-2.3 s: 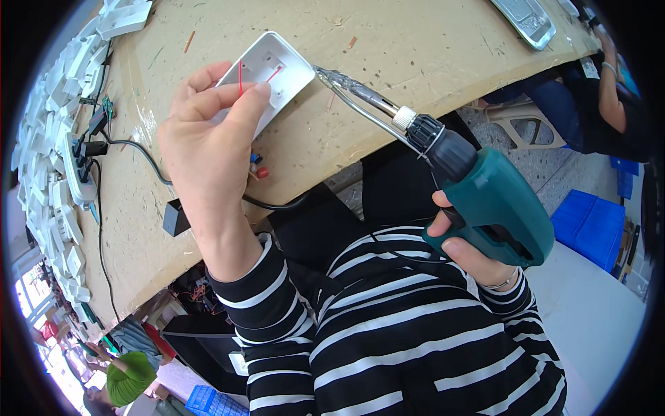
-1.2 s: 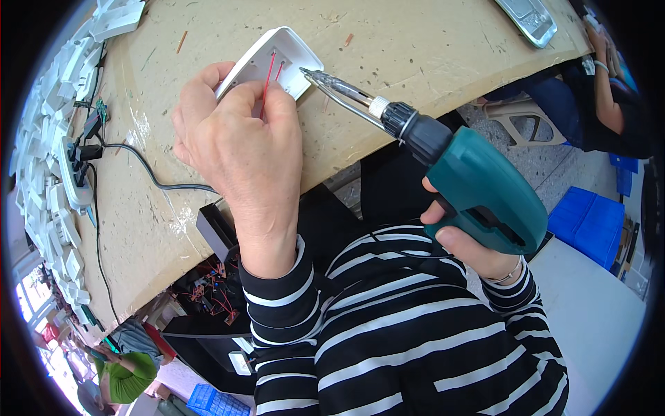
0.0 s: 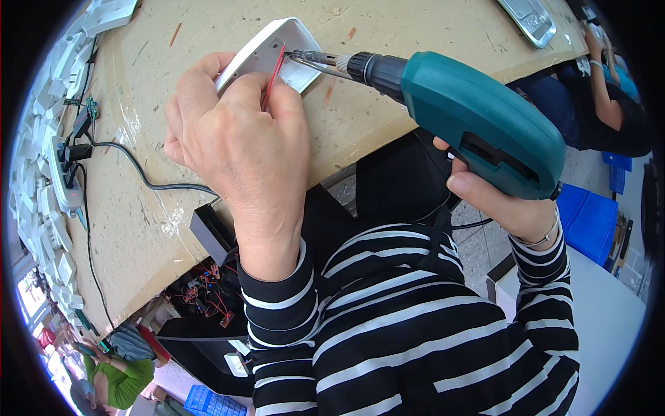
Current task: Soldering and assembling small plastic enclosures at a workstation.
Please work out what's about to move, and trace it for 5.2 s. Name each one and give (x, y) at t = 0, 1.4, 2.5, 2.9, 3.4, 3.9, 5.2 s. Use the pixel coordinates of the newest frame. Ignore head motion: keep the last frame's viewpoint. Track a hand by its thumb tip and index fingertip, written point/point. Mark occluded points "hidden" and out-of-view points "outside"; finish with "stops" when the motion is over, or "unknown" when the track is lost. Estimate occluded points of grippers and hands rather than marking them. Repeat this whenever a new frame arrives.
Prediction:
teal soldering gun: (468, 114) (465, 112) (466, 113) (472, 118) (482, 122) (468, 118) (506, 129)
right hand: (446, 181)/(456, 146) (455, 180)/(461, 127) (451, 183)/(457, 138) (453, 184)/(461, 147) (457, 186)/(466, 149) (454, 183)/(462, 145) (473, 198)/(485, 136)

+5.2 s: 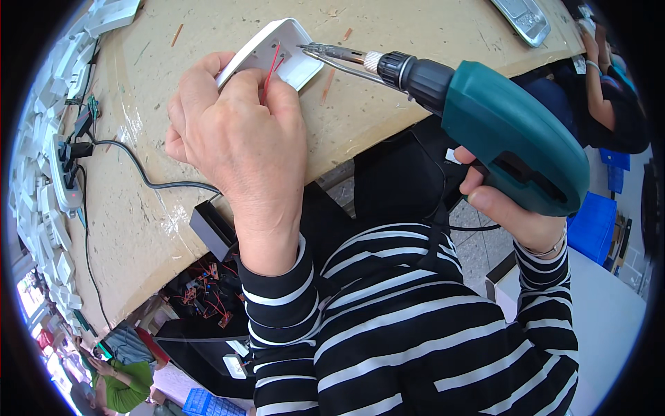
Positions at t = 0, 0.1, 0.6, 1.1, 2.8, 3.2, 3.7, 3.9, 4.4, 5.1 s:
teal soldering gun: (499, 125) (507, 131) (526, 135) (510, 141) (460, 101) (459, 100) (457, 100) (458, 102) (471, 107) (483, 118)
small circuit board with red wires: (268, 80) (269, 80) (287, 69) (284, 65) (272, 62) stops
left hand: (264, 85)/(259, 79) (266, 85)/(261, 76) (279, 85)/(278, 72) (275, 84)/(274, 78) (264, 76)/(264, 66) stops
right hand: (468, 193)/(478, 132) (471, 201)/(479, 140) (482, 212)/(492, 120) (474, 206)/(479, 135) (449, 165)/(445, 100) (451, 164)/(449, 97) (451, 163)/(449, 94) (451, 164)/(451, 95) (456, 170)/(455, 108) (460, 179)/(462, 127)

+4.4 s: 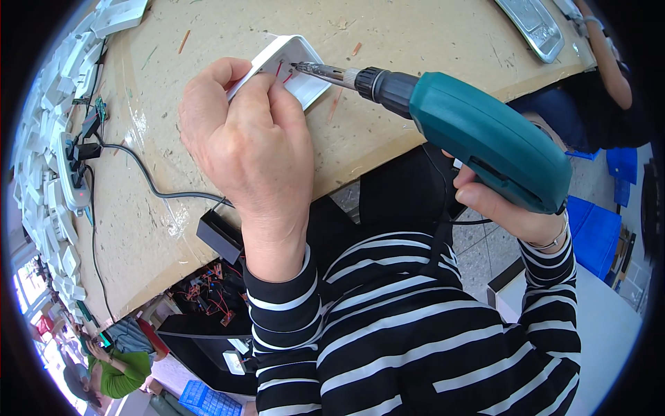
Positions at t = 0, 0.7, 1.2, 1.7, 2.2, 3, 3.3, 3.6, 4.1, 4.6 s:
teal soldering gun: (478, 131) (489, 142) (501, 152) (523, 151) (551, 161) (548, 145) (558, 139) (548, 125) (543, 119) (535, 113)
white plastic enclosure: (279, 78) (278, 79) (271, 77) (258, 71) (116, 149) hidden hidden hidden hidden hidden
white plastic enclosure: hidden hidden hidden hidden outside outside outside (277, 41) (233, 89) (233, 89)
small circuit board with red wires: (279, 75) (278, 76) (273, 77) (259, 69) hidden hidden hidden hidden hidden hidden
small circuit board with red wires: (101, 108) (101, 108) (101, 108) (101, 108) (101, 108) (101, 108) (101, 108) (101, 108) (89, 131) (77, 161)
left hand: (269, 87)/(269, 79) (268, 91)/(268, 80) (265, 91)/(258, 86) (259, 76)/(249, 79) (161, 176)/(142, 163) (181, 255)/(159, 220) outside (261, 36)/(264, 17) (107, 91)/(99, 86) (81, 163)/(76, 153)
right hand: (458, 194)/(461, 132) (461, 203)/(467, 150) (469, 211)/(477, 157) (483, 215)/(492, 157) (528, 214)/(531, 133) (521, 196)/(518, 115) (532, 182)/(533, 116) (524, 166)/(523, 105) (516, 167)/(514, 101) (510, 162)/(505, 95)

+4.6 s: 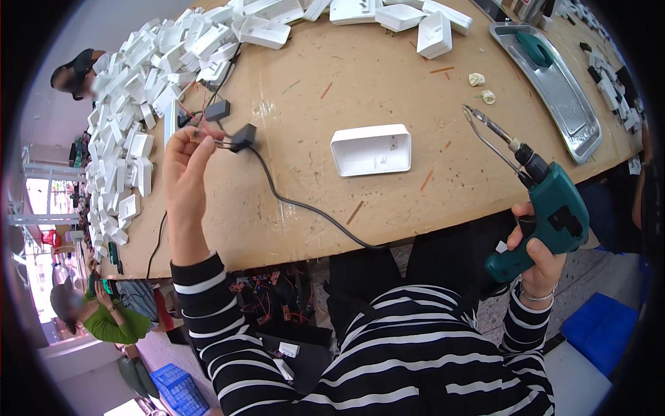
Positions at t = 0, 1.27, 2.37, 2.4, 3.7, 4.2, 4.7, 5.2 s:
teal soldering gun: (554, 205) (458, 156) (465, 170) (464, 170) (534, 271) (506, 264) (500, 251) (498, 242)
white plastic enclosure: (371, 151) (371, 151) (385, 167) (385, 167) (384, 158) (387, 156) stops
small circuit board with red wires: (208, 135) (378, 176) (374, 219) (373, 219) (396, 172) (397, 163) stops
left hand: (206, 139)/(202, 128) (371, 181)/(373, 172) (360, 216)/(372, 199) (358, 216)/(370, 198) (383, 173)/(382, 166) (387, 165)/(384, 157) stops
right hand: (529, 239)/(537, 190) (449, 175)/(428, 137) (451, 194)/(440, 150) (451, 194)/(441, 149) (496, 308)/(506, 250) (471, 304)/(483, 256) (465, 288)/(480, 248) (463, 280)/(477, 250)

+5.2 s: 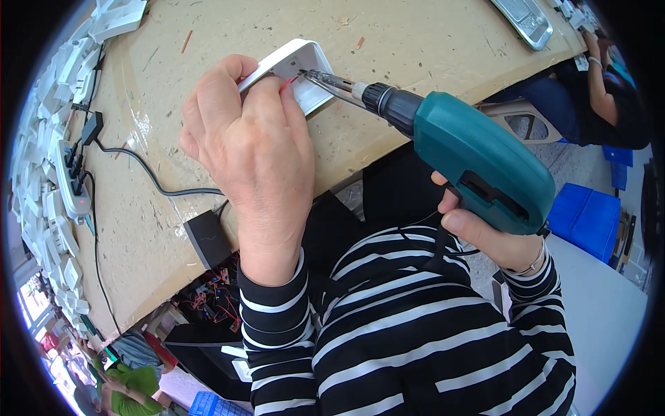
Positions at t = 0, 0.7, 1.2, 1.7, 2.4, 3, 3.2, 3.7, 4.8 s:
teal soldering gun: (473, 154) (470, 153) (468, 155) (472, 156) (472, 158) (482, 163) (485, 167) (481, 165) (477, 160)
right hand: (440, 217)/(446, 172) (440, 222)/(447, 165) (437, 222)/(444, 170) (438, 222)/(445, 171) (438, 221)/(443, 178) (447, 233)/(456, 150) (449, 238)/(457, 152) (447, 231)/(453, 156) (443, 230)/(450, 149)

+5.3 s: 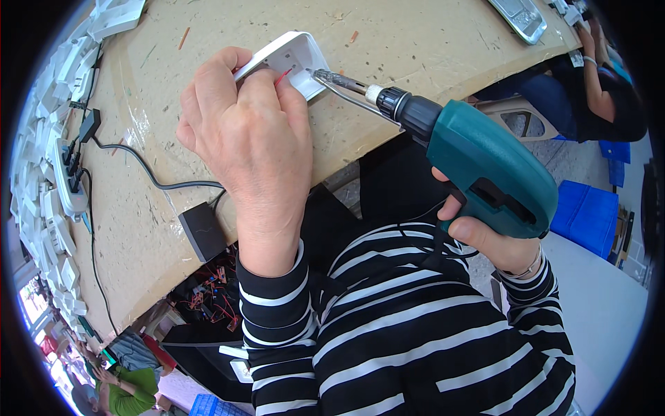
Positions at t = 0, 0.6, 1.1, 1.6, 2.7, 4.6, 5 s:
teal soldering gun: (483, 161) (489, 164) (484, 159) (479, 153) (461, 132) (458, 138) (455, 139)
left hand: (276, 84)/(271, 83) (271, 79)/(266, 74) (274, 76)/(271, 73) stops
right hand: (448, 231)/(453, 150) (452, 235)/(458, 153) (450, 226)/(454, 148) (447, 221)/(449, 144) (430, 203)/(437, 131) (424, 206)/(434, 130) (425, 207)/(435, 133)

